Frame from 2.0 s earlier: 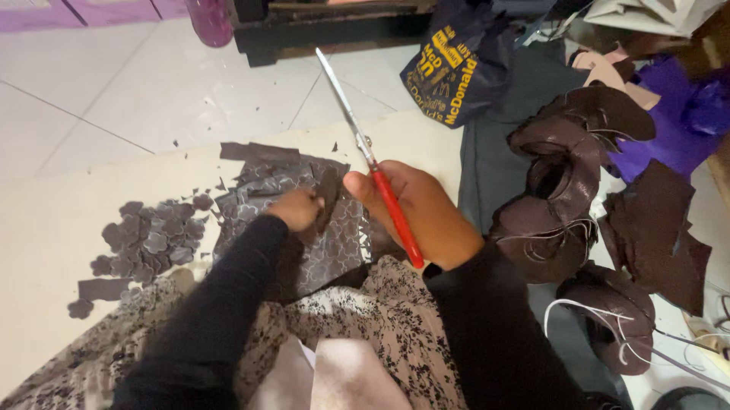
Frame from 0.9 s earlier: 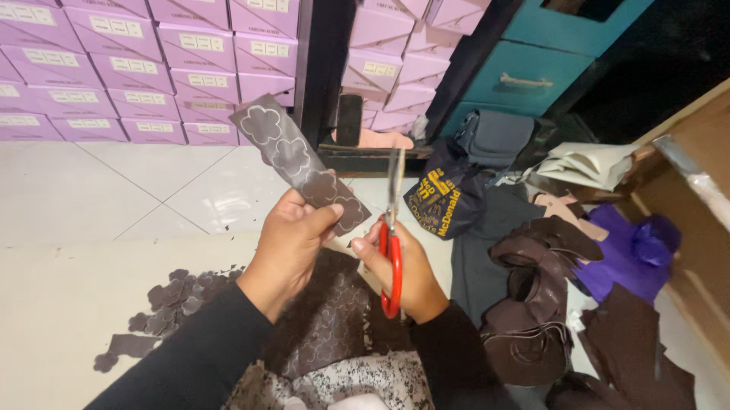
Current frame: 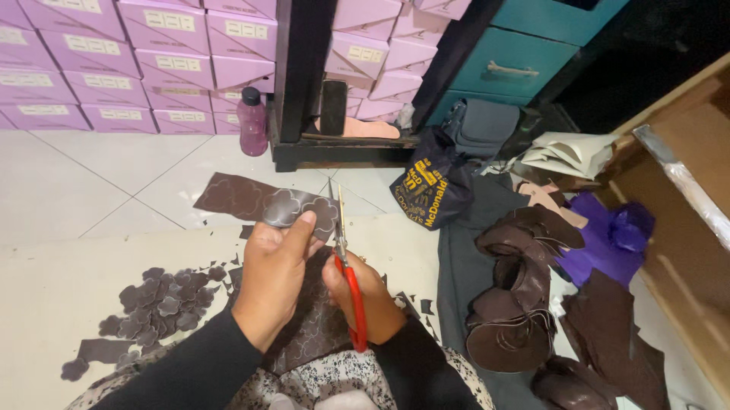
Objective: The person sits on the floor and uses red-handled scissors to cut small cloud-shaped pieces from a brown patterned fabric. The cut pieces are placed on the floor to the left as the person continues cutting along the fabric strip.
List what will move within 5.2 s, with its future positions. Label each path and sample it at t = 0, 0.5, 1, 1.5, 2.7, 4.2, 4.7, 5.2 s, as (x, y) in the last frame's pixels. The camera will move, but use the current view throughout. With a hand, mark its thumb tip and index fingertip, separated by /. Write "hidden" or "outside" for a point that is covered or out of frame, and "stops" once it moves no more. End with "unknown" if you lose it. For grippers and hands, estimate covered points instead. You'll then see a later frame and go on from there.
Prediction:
red-handled scissors: (343, 260) (345, 262) (342, 259) (345, 262) (347, 267) (347, 274) stops
brown patterned fabric strip: (267, 205) (266, 212) (259, 207) (255, 199) (258, 183) (267, 178) (269, 186) (281, 196)
left hand: (310, 214)/(317, 215) (311, 221)/(327, 245) (307, 213)/(321, 226) (305, 212)/(313, 216) (316, 222)/(305, 208) (301, 229)/(292, 206) (300, 235)/(291, 211) (306, 234)/(306, 216)
right hand: (329, 265)/(328, 279) (331, 263)/(323, 283) (327, 260)/(323, 283) (330, 265)/(328, 288) (333, 272)/(338, 295) (337, 282)/(349, 305) (334, 287)/(345, 308) (337, 286)/(341, 304)

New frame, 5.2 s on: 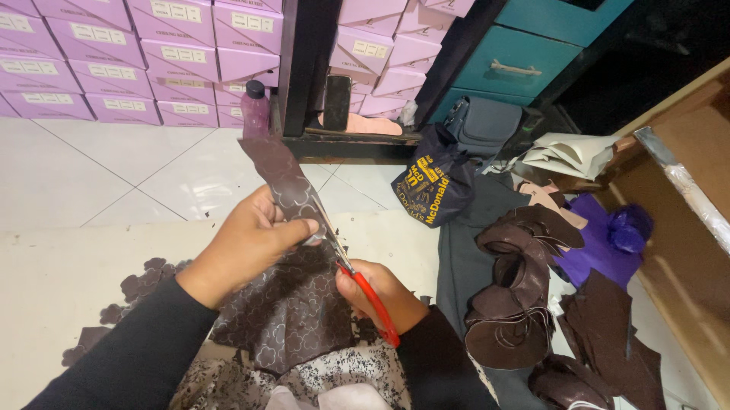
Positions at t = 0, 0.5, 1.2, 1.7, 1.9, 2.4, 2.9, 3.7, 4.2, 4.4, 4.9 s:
brown patterned fabric strip: (287, 186) (295, 195) (286, 194) (289, 189) (288, 184) (317, 184) (321, 180) (306, 186) (300, 184) (299, 182) (294, 159)
left hand: (312, 224)/(312, 207) (325, 228)/(324, 217) (328, 223)/(326, 214) (313, 216)/(316, 202) (308, 215)/(311, 198) (321, 221)/(318, 182) (323, 219)/(312, 179) (315, 218)/(302, 181) (311, 216)/(294, 181) (314, 215)/(305, 176) (313, 208)/(310, 173)
right hand: (341, 275)/(344, 294) (351, 272)/(347, 290) (347, 264)/(352, 290) (346, 268)/(351, 293) (346, 266)/(350, 289) (337, 271)/(337, 289) (333, 265)/(334, 290) (328, 265)/(329, 292) (325, 263)/(327, 292) (333, 263)/(336, 293) (334, 268)/(342, 294)

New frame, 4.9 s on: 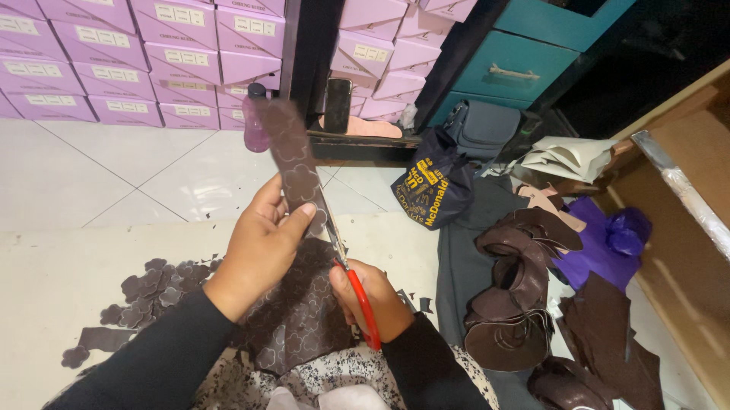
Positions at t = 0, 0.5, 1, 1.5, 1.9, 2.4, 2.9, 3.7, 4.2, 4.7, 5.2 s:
brown patterned fabric strip: (295, 162) (307, 155) (312, 155) (323, 173) (329, 189) (325, 196) (320, 201) (314, 213) (325, 209) (328, 209) (333, 195)
left hand: (313, 210)/(311, 175) (312, 212)/(303, 165) (311, 214)/(306, 164) (314, 213)/(319, 216) (318, 217)/(321, 221) (314, 216)/(315, 223) (307, 212)/(313, 220) (314, 220)/(313, 217) (318, 227)/(317, 220) (317, 234)/(317, 221) (325, 231)/(322, 227)

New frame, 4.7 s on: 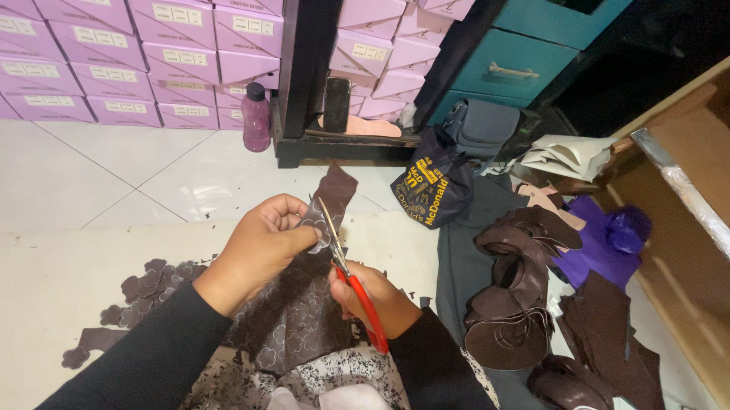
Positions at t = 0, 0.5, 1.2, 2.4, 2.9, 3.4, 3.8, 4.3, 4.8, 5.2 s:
brown patterned fabric strip: (327, 207) (332, 193) (327, 197) (325, 196) (323, 197) (316, 212) (324, 198) (327, 206) (313, 207) (324, 210)
left hand: (317, 232)/(316, 219) (324, 229)/(321, 225) (325, 231)/(324, 227) (317, 226)/(314, 221) (313, 226)/(315, 221) (305, 218)/(304, 210) (319, 213)/(327, 214) (329, 217)/(338, 217) (316, 217)/(326, 216) (323, 216)/(338, 212)
right hand: (332, 280)/(334, 293) (338, 276)/(335, 291) (345, 282)/(343, 296) (342, 271)/(352, 297) (339, 275)/(349, 299) (338, 275)/(348, 299) (334, 266)/(339, 289) (338, 261)/(341, 284) (336, 266)/(344, 289) (337, 268)/(337, 286)

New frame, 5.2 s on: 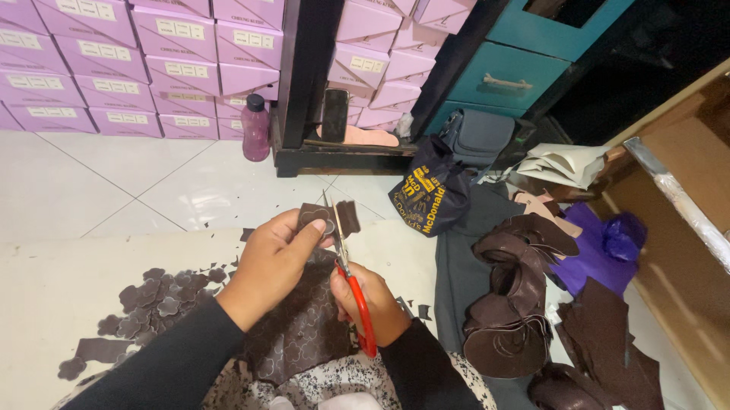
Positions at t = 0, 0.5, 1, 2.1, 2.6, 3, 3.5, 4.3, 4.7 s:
brown patterned fabric strip: (322, 219) (316, 217) (309, 217) (305, 219) (303, 218) (307, 220) (305, 223) (311, 233) (319, 238)
left hand: (320, 224)/(335, 221) (316, 223)/(329, 225) (313, 224)/(323, 233) (312, 227)/(320, 231) (310, 226)/(319, 234) (313, 231)/(319, 238) (310, 234)/(310, 245) (315, 235)/(317, 233) (320, 234)/(320, 233)
right hand: (335, 275)/(334, 293) (336, 274)/(342, 298) (333, 280)/(338, 300) (331, 284)/(332, 300) (335, 280)/(341, 304) (334, 286)/(336, 299) (336, 285)/(348, 303) (331, 291)/(339, 300) (333, 281)/(334, 296)

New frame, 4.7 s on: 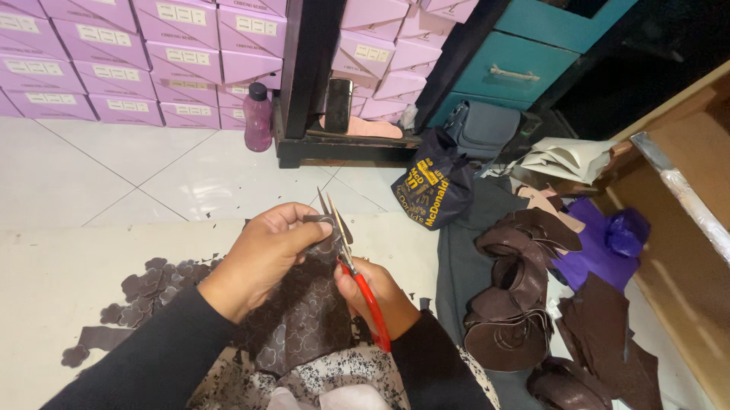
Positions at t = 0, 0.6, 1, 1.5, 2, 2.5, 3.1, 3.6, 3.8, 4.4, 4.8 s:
brown patterned fabric strip: (325, 230) (324, 227) (318, 226) (310, 223) (307, 222) (304, 218) (323, 219) stops

